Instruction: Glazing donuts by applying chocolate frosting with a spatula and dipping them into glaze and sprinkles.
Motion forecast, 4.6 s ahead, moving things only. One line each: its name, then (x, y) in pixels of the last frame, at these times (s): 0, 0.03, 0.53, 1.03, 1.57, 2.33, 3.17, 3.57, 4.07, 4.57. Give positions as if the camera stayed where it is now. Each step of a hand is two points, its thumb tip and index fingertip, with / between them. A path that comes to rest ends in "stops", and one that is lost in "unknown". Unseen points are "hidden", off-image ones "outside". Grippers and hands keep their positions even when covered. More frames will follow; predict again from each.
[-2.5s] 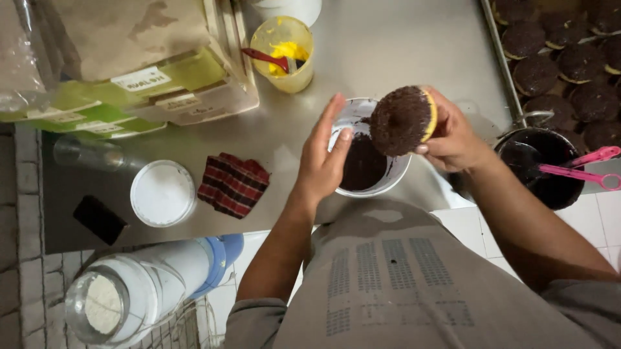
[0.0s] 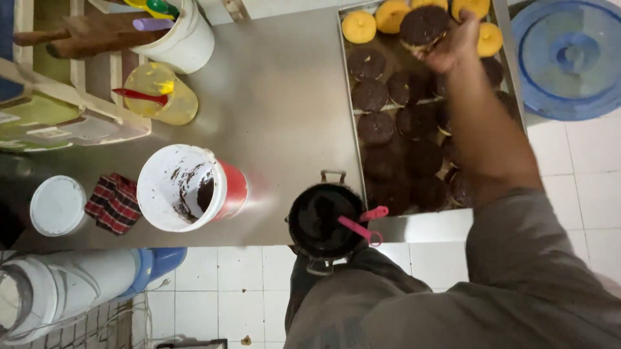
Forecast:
chocolate donut with sprinkles: (424, 28) (422, 31) (402, 39) (408, 49) stops
red and black checked cloth: (114, 203) (114, 203) (114, 203) (114, 203) (128, 199) outside outside outside (257, 333) (258, 282)
right hand: (461, 7)/(427, 7) (455, 14)/(426, 12) (428, 27)/(410, 26) (493, 71)/(465, 76) outside outside outside outside (270, 327)/(260, 312) (251, 280)/(258, 287)

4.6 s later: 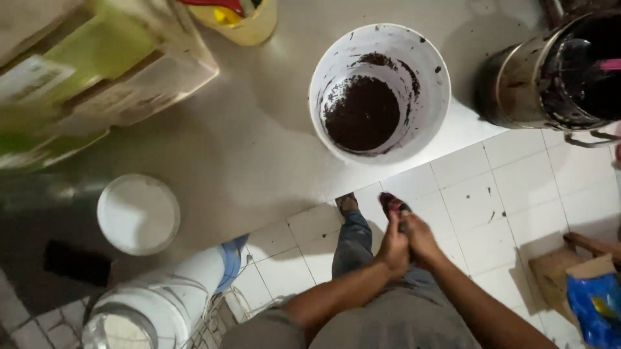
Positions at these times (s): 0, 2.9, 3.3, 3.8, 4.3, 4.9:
yellow ring donut: hidden outside outside (451, 184) (440, 193) (530, 147)
red and black checked cloth: (396, 208) (248, 174) stops
pink-handled spatula: (604, 65) (604, 65) (604, 65) (604, 65) (619, 77) outside
left hand: (394, 213)/(407, 208) (392, 240)/(363, 234) (555, 111)/(601, 78) (401, 191)/(429, 154) (398, 198)/(409, 178) (483, 154)/(497, 118)
right hand: (401, 206)/(398, 213) outside outside outside outside outside/(619, 70)

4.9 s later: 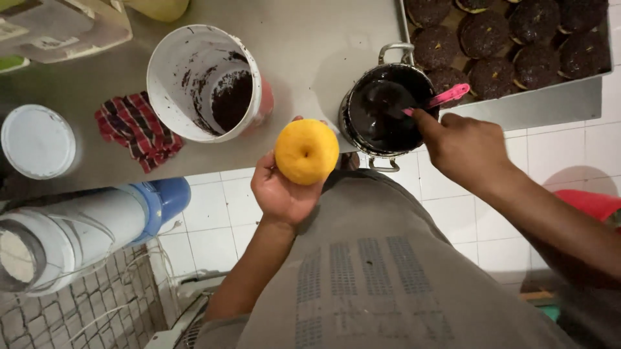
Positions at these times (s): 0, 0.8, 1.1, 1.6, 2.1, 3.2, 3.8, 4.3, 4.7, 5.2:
yellow ring donut: (307, 151) (331, 102) (371, 85) (385, 96) (373, 102) (381, 122) (357, 109) (362, 104) (358, 104) (360, 111)
pink-handled spatula: (409, 112) (436, 137) (446, 111) (414, 112) (426, 132) (404, 144) (430, 139) (448, 120) (446, 121) (432, 122)
left hand: (272, 147)/(294, 124) (294, 88)/(320, 61) (338, 63)/(376, 38) (351, 73)/(381, 53) (340, 80)/(374, 63) (350, 93)/(394, 97) (322, 96)/(354, 84) (327, 92)/(354, 75) (325, 92)/(353, 77) (324, 93)/(358, 69)
right hand: (431, 132)/(413, 115) (450, 157)/(445, 142) (469, 132)/(461, 113) (440, 133)/(426, 116) (455, 145)/(436, 131) (446, 153)/(419, 145) (460, 156)/(442, 141) (471, 148)/(459, 130) (468, 146)/(456, 130) (459, 136)/(447, 125)

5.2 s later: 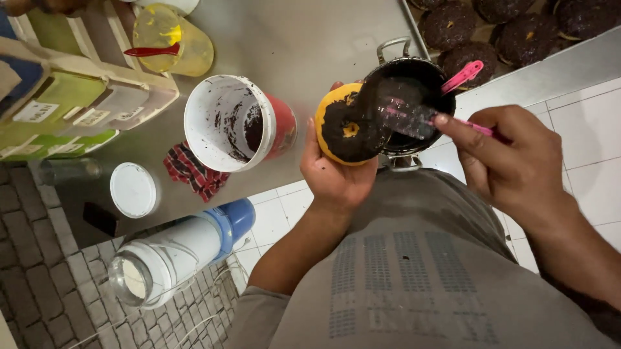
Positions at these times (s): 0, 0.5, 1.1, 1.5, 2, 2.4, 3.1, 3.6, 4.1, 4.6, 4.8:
yellow ring donut: (352, 124) (354, 130) (365, 133) (365, 136) (367, 157) (360, 139) (361, 90) (367, 109) (368, 103) (365, 115) (367, 119)
pink-handled spatula: (431, 118) (428, 109) (424, 113) (436, 136) (442, 127) (434, 120) (443, 132) (442, 120) (471, 130) (476, 109) (464, 101)
left hand: (313, 116)/(341, 86) (313, 120)/(340, 89) (324, 120)/(352, 92) (336, 109)/(381, 98) (342, 124)/(378, 128) (332, 111)/(371, 101) (326, 99)/(347, 67) (331, 97)/(358, 82) (339, 100)/(368, 70) (336, 103)/(366, 76) (332, 106)/(366, 77)
right hand: (466, 126)/(445, 119) (467, 120)/(439, 113) (468, 116)/(440, 111) (486, 129)/(453, 132) (490, 115)/(455, 119) (472, 118)/(450, 118) (469, 153)/(458, 136) (475, 134)/(454, 124) (534, 144)/(489, 130) (513, 119)/(488, 114) (504, 105)/(481, 102)

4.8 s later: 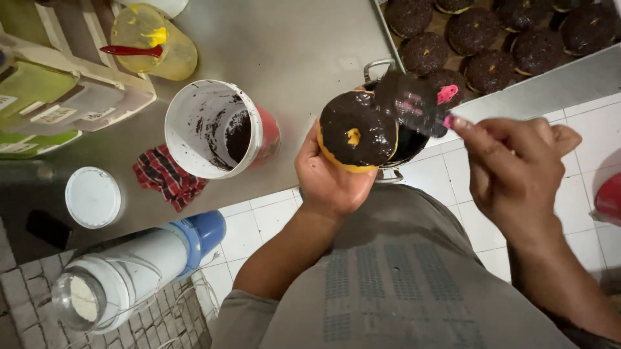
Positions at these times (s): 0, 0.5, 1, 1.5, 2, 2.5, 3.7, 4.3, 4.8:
yellow ring donut: (357, 131) (369, 129) (363, 114) (364, 113) (357, 113) (324, 132) (320, 152) (322, 155) (330, 147)
pink-handled spatula: (443, 119) (425, 148) (426, 144) (478, 125) (480, 117) (457, 115) (403, 138) (403, 140) (423, 131)
left hand: (325, 117)/(359, 92) (335, 112)/(369, 102) (332, 115)/(353, 97) (335, 112)/(359, 84) (328, 107)/(357, 82) (297, 130)/(321, 103) (298, 145)/(318, 124) (301, 147)/(320, 127) (308, 140)/(330, 118)
right hand: (477, 125)/(459, 121) (507, 142)/(438, 140) (459, 157)/(443, 144) (511, 139)/(490, 131) (513, 129)/(496, 122) (482, 134)/(470, 121) (420, 156)/(418, 143) (417, 156)/(419, 148) (439, 151)/(435, 133)

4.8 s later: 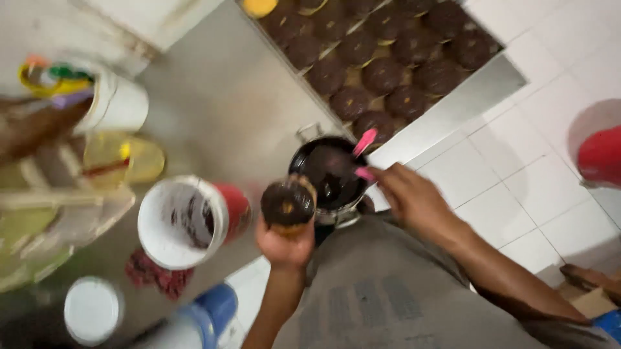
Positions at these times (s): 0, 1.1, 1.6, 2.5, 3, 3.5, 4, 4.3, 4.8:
yellow ring donut: (287, 206) (289, 188) (304, 186) (302, 187) (299, 185) (300, 186) (295, 186) (301, 185) (308, 182)
pink-handled spatula: (359, 172) (354, 190) (328, 229) (333, 225) (344, 212) (343, 213) (342, 211) (346, 205) (365, 186)
left hand: (265, 205)/(281, 180) (260, 191)/(279, 161) (266, 184)/(289, 159) (268, 187)/(286, 174) (265, 190)/(280, 177) (265, 188)/(280, 178) (261, 182)/(273, 177) (269, 182)/(278, 181) (286, 191)/(297, 169)
right hand: (377, 186)/(369, 171) (378, 203)/(364, 190) (361, 228)/(339, 224) (362, 229)/(341, 222) (372, 219)/(352, 209) (371, 219)/(351, 208) (373, 218)/(352, 208) (375, 214)/(355, 203) (390, 198)/(372, 188)

